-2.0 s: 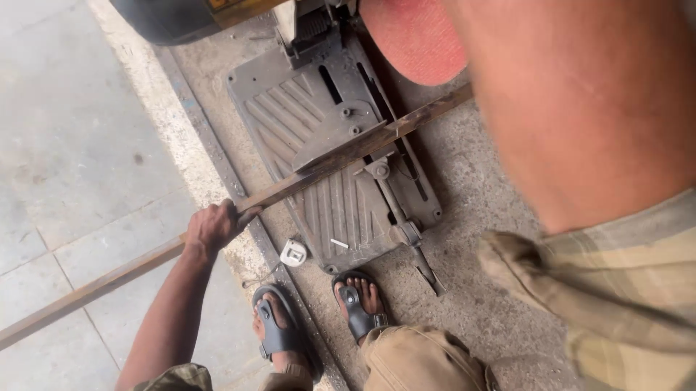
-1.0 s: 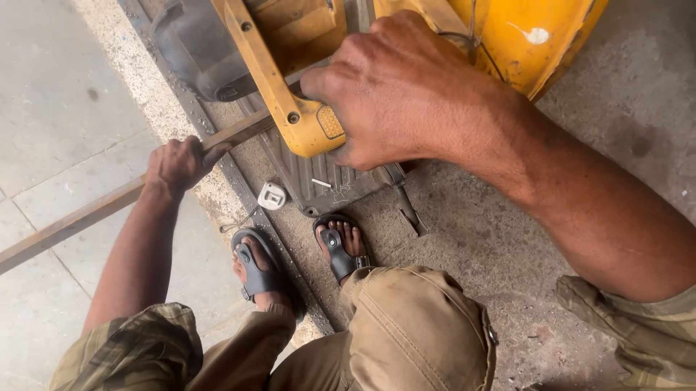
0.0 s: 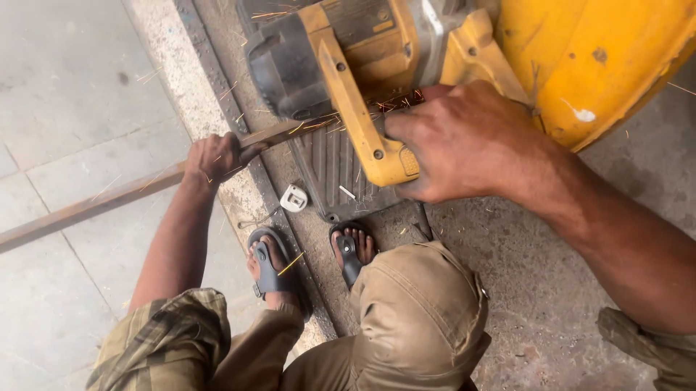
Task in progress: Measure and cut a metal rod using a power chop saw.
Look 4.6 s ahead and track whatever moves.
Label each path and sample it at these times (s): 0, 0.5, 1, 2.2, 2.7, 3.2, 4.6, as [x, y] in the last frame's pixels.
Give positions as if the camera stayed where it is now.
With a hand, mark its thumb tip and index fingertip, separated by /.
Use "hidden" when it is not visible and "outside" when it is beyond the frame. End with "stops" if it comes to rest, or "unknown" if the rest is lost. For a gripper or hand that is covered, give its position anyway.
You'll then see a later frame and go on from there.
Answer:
yellow DeWalt chop saw: [424, 65] [414, 66] [415, 66] [418, 74] [420, 75] [420, 76] [422, 80]
right hand: [406, 185]/[400, 130] [408, 179]/[399, 134] [410, 177]/[402, 138] [404, 189]/[402, 144] stops

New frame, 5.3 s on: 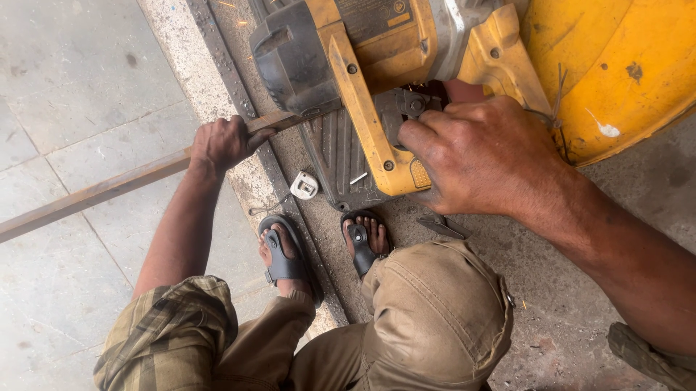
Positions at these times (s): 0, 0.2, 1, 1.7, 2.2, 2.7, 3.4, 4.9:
yellow DeWalt chop saw: [437, 63] [438, 62] [438, 63] [446, 34] outside outside stops
long rusty square metal rod: [220, 146] [219, 145] [219, 145] [213, 155] [212, 153] [231, 216] [246, 192] [246, 192]
rusty square metal rod: hidden hidden hidden hidden [540, 12] [540, 12] [586, 4] [412, 33]
left hand: [271, 134]/[238, 141] [272, 135]/[238, 139] [271, 135]/[237, 137] [264, 141]/[236, 141] [258, 145]/[230, 153] [288, 211]/[264, 213] [256, 191]/[243, 170] [302, 88]/[271, 81]
right hand: [418, 184]/[418, 137] [422, 186]/[418, 137] [422, 186]/[419, 140] [430, 185]/[411, 99] unknown

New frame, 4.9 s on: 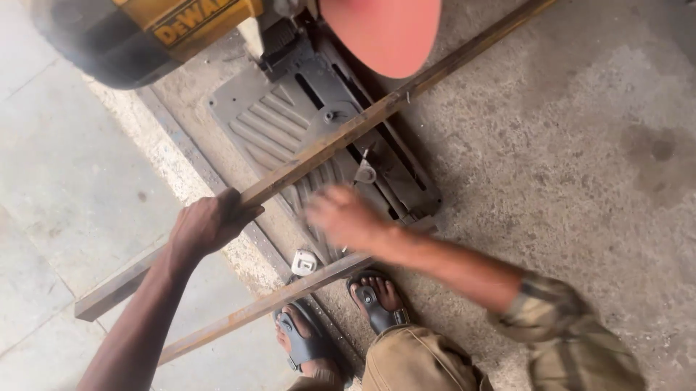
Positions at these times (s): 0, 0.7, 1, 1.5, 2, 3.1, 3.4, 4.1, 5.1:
yellow DeWalt chop saw: [288, 65] [288, 65] [288, 65] [288, 65] hidden [338, 123] [342, 116] [381, 73] [365, 95]
rusty square metal rod: [343, 138] [340, 155] [343, 160] [350, 152] [316, 174] [279, 184] [283, 179] [261, 185] [270, 195]
left hand: [257, 212]/[230, 213] [250, 239]/[227, 246] [256, 240]/[234, 243] [254, 238]/[235, 246] [251, 231]/[233, 241] [248, 213]/[227, 230] [248, 212]/[228, 227] [245, 202]/[235, 211] [253, 213]/[234, 228]
right hand: [323, 216]/[311, 211] [369, 184]/[369, 163] [374, 194]/[376, 170] [365, 197]/[369, 177] unknown

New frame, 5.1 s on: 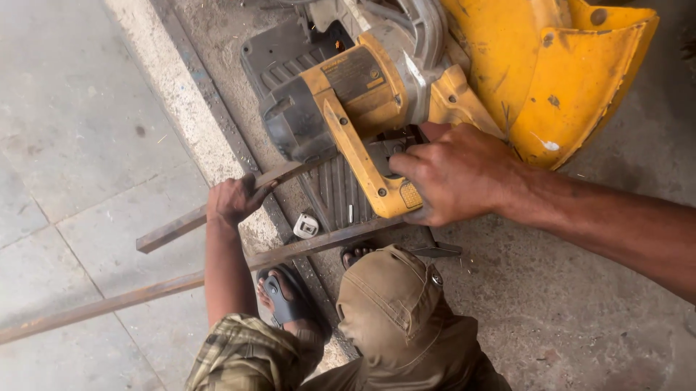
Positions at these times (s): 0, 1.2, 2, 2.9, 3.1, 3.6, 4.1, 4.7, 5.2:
yellow DeWalt chop saw: [413, 98] [418, 103] [419, 99] [423, 102] [421, 103] [423, 104] stops
right hand: [408, 225]/[404, 169] [405, 231]/[404, 168] [409, 222]/[407, 166] [411, 222]/[415, 168] [413, 219]/[414, 168] [410, 222]/[416, 169] [414, 223]/[425, 177] [409, 219]/[420, 176] [411, 216]/[419, 175]

